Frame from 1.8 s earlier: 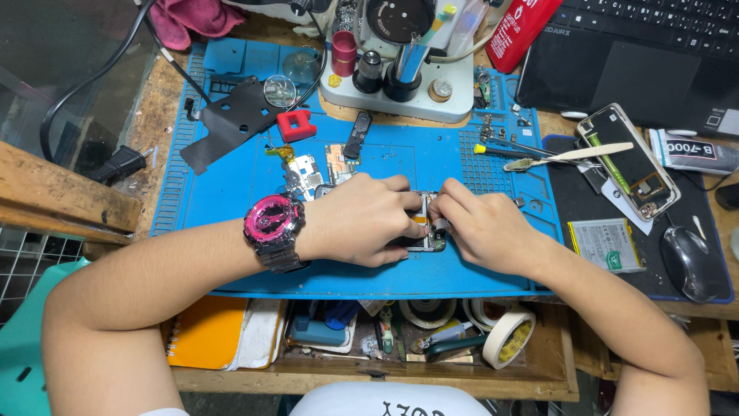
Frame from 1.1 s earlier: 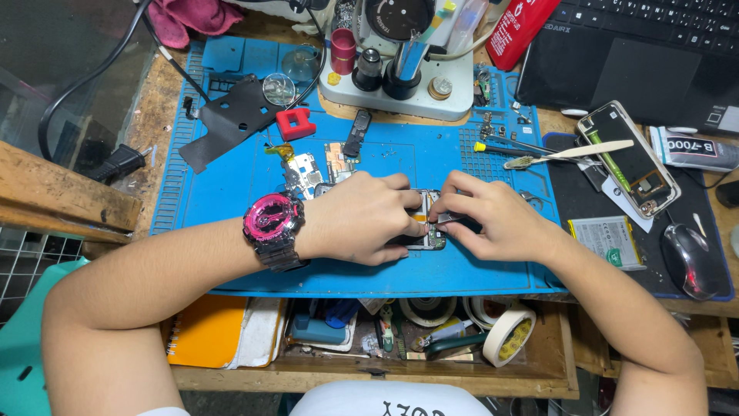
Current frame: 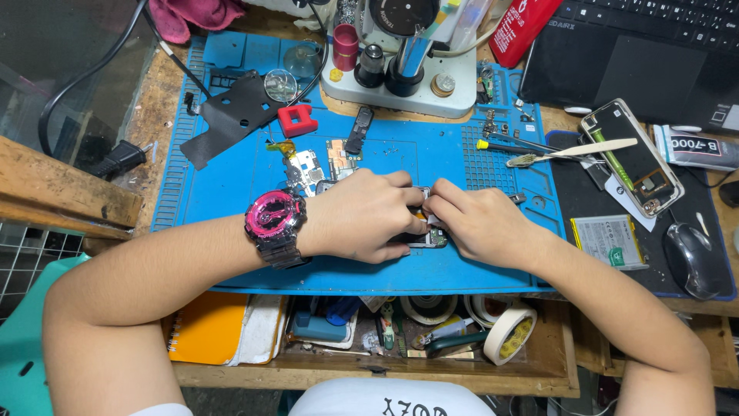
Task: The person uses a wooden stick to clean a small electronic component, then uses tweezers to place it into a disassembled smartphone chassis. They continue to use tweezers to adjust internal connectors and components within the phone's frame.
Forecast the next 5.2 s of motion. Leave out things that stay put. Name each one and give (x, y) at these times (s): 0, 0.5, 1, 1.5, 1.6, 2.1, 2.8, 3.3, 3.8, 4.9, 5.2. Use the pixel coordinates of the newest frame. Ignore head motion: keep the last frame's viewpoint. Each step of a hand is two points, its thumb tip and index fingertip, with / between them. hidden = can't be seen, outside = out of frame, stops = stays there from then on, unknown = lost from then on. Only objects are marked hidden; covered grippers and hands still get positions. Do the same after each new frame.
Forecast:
metal tweezers: (516, 199) (515, 198) (536, 201) (537, 201) (539, 200) (540, 196) (540, 188) stops
right hand: (437, 222)/(435, 209) (437, 224)/(434, 210) (446, 214)/(447, 204) (444, 219)/(443, 207) (444, 221)/(441, 204) (446, 224)/(447, 216) (438, 221)/(445, 215) (436, 222)/(448, 219) (433, 222)/(451, 220) stops

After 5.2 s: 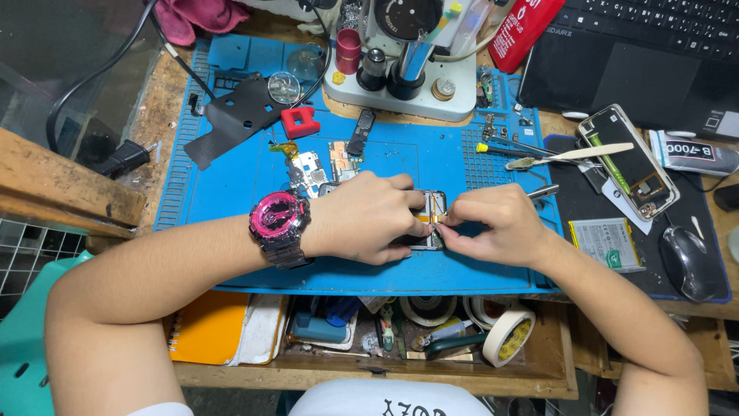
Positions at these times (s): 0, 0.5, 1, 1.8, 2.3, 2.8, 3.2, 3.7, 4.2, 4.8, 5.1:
metal tweezers: (539, 192) (543, 194) (542, 198) (542, 201) (545, 209) (545, 207) (543, 203) (544, 207) (546, 208) (469, 214) (468, 219)
right hand: (442, 230)/(456, 225) (454, 233)/(464, 227) (447, 226)/(450, 220) (450, 227)/(451, 222) (443, 226)/(449, 219) (442, 225)/(451, 218) (442, 225)/(451, 220) (442, 226)/(454, 221) (445, 227)/(458, 221) (444, 234)/(442, 207) (446, 231)/(440, 221)

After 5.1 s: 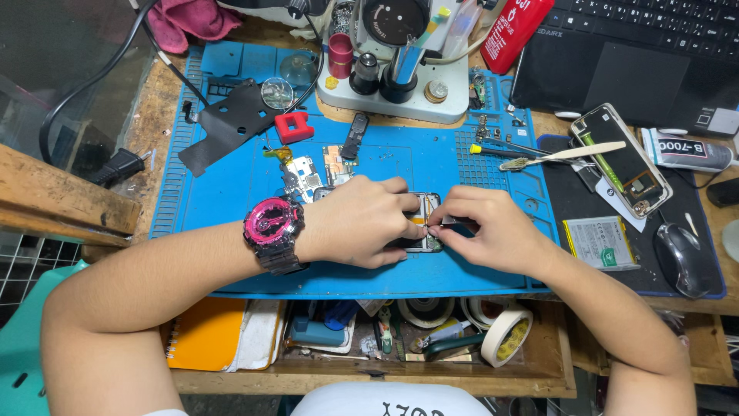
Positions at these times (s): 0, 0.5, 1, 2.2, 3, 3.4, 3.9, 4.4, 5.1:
metal tweezers: (460, 222) (492, 217) (526, 213) stops

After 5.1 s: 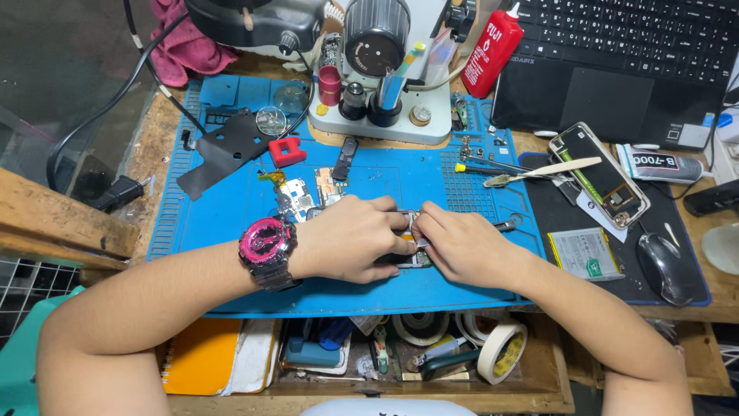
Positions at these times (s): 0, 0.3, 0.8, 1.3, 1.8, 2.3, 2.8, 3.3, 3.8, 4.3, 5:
disassembled smartphone chassis: (411, 239) (410, 239) (411, 237) (409, 238) (410, 237) (409, 238) (409, 237) (407, 237) (407, 238) (409, 239) (387, 234)
metal tweezers: (505, 226) (505, 226) (507, 226) (503, 227) (515, 227) (515, 222) (514, 219) (514, 219) (513, 219) (518, 217) (486, 196)
left hand: (390, 275)/(409, 251) (390, 275)/(409, 251) (390, 275)/(408, 251) (388, 274)/(408, 250) (391, 274)/(409, 252) (391, 273)/(407, 250) (390, 273)/(406, 250) (389, 272)/(404, 251) (389, 272)/(404, 252) (387, 274)/(410, 245) (350, 264)/(370, 204)
right hand: (426, 246)/(422, 233) (426, 246)/(422, 232) (424, 242)/(422, 229) (427, 243)/(424, 231) (433, 228)/(422, 215) (429, 240)/(422, 229) (426, 244)/(421, 231) (425, 245)/(420, 232) (424, 244)/(420, 235) (429, 238)/(427, 231) (458, 194)/(454, 181)

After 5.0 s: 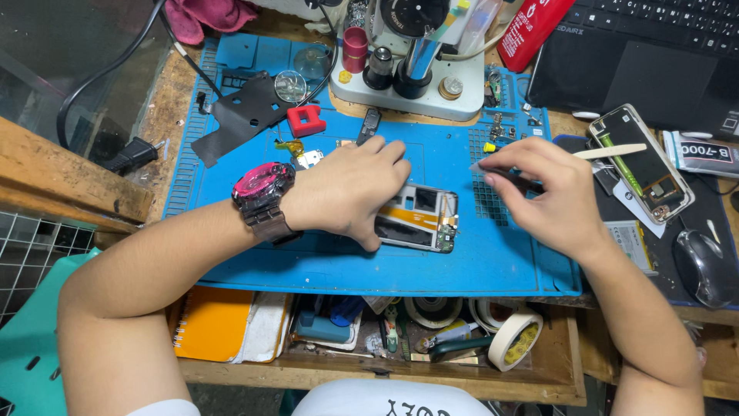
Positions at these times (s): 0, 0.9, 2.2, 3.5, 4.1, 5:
disassembled smartphone chassis: (409, 216) (448, 170) (424, 251) stops
metal tweezers: (522, 181) (549, 163) (532, 123) (537, 141) stops
small black speaker module: (369, 125) (369, 125) (369, 125) (391, 152) (460, 217) (512, 223)
left hand: (367, 245)/(392, 183) (413, 165)/(450, 138) (397, 280)/(442, 197) (401, 191)/(394, 122) (460, 250)/(467, 188) (459, 234)/(477, 228)
right hand: (490, 178)/(487, 163) (518, 146)/(523, 137) (520, 122)/(525, 110) (473, 168)/(476, 145) (470, 226)/(478, 190) (524, 228)/(520, 193)

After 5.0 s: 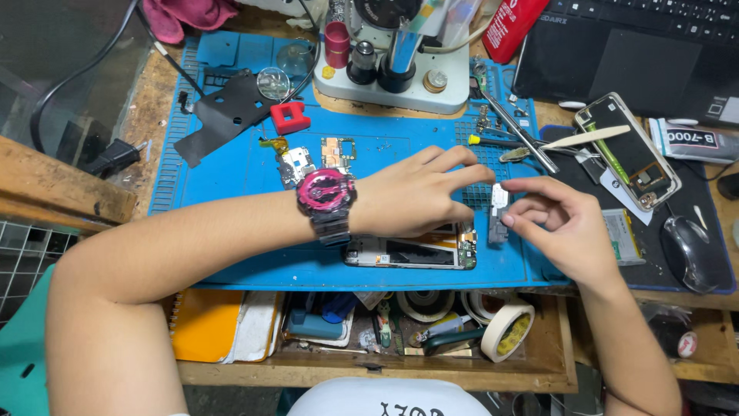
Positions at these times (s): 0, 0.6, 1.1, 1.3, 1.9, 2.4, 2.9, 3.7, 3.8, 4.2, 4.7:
small black speaker module: (498, 215) (496, 222) (506, 216) (505, 218) (505, 225) (504, 225) (509, 231) (502, 220) (499, 221) (503, 224) (509, 220)
left hand: (446, 228)/(464, 221) (466, 228)/(461, 219) (465, 223)/(465, 210) (467, 226)/(468, 216) (457, 228)/(461, 220) (464, 230)/(464, 220) (474, 227)/(488, 218) (443, 239)/(460, 232) (440, 240)/(460, 235) (441, 245)/(457, 236) (449, 250)/(458, 236)
right hand: (510, 220)/(505, 185) (511, 219)/(504, 183) (514, 211)/(508, 188) (513, 212)/(507, 189) (512, 218)/(507, 191) (511, 217)/(504, 188) (522, 230)/(502, 222) (521, 255)/(476, 241) (516, 253)/(476, 243) (514, 253)/(477, 242) (520, 255)/(479, 239)

